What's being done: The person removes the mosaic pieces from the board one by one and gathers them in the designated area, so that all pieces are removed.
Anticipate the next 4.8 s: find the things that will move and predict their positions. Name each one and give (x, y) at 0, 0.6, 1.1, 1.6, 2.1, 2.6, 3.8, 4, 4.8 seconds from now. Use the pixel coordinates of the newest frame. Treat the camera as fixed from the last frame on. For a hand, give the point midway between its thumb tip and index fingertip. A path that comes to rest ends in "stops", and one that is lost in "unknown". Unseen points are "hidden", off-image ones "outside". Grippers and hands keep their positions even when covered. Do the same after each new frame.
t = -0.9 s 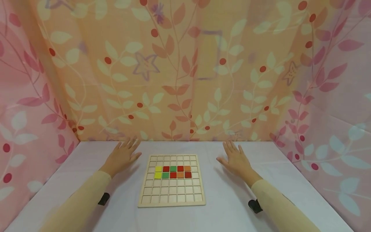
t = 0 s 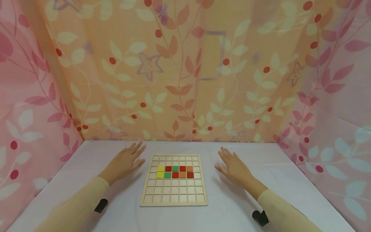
left hand: (143, 154) (144, 157) (145, 160) (147, 163) (148, 168) (146, 174) stops
right hand: (218, 160) (207, 165) (201, 166) (198, 169) (196, 170) (193, 170) (190, 170) stops

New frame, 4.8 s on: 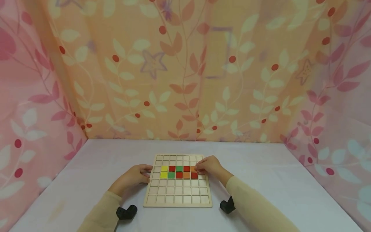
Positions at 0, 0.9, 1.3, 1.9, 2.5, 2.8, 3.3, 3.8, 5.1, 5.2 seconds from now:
orange square mosaic tile: (194, 169) (194, 169) (193, 169) (194, 169) (198, 168) (204, 167) (214, 165) (220, 165) (222, 168) (222, 168)
right hand: (194, 168) (195, 167) (195, 167) (195, 167) (199, 166) (206, 165) (215, 164) (221, 164) (224, 168) (223, 168)

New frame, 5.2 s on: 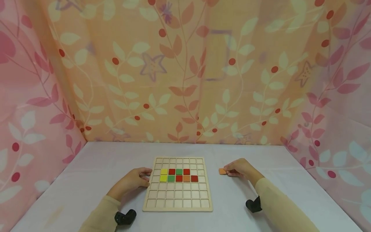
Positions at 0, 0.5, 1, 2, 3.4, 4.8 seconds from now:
right hand: (224, 171) (223, 170) (224, 170) (223, 167) (199, 167) (188, 170)

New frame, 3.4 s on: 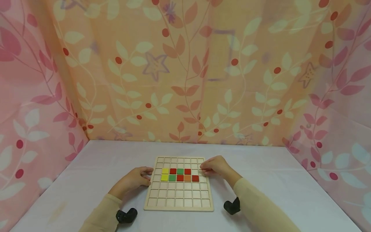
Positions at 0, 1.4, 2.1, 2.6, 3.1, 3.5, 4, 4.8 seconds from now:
red square mosaic tile: (188, 171) (188, 171) (188, 171) (188, 172) (188, 171) (187, 171) (188, 171) (198, 170)
right hand: (200, 167) (190, 170) (189, 170) (189, 171) (189, 170) (188, 169) (188, 170) (199, 168)

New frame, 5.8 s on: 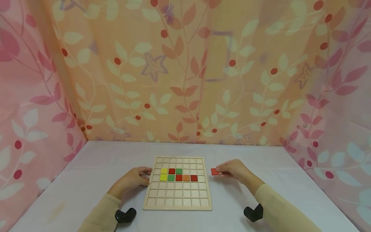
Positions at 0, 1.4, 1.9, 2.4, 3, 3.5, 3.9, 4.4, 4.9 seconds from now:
red square mosaic tile: (214, 171) (233, 170) stops
right hand: (216, 169) (235, 170) (234, 171) (233, 170) (234, 170) (235, 170) (233, 167) (216, 165) (200, 164)

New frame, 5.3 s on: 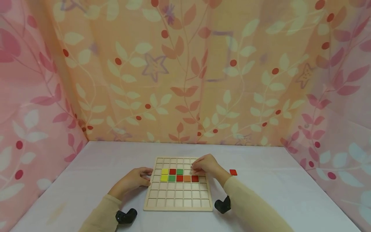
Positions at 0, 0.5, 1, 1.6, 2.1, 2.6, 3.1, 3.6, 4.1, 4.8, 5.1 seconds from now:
green square mosaic tile: (180, 171) (180, 171) (180, 171) (180, 171) (179, 171) (179, 171) (179, 171) (180, 171) (184, 171) (197, 171) (204, 170)
right hand: (190, 167) (185, 169) (182, 170) (181, 171) (181, 170) (181, 169) (180, 170) (180, 169) (185, 169) (199, 169) (205, 167)

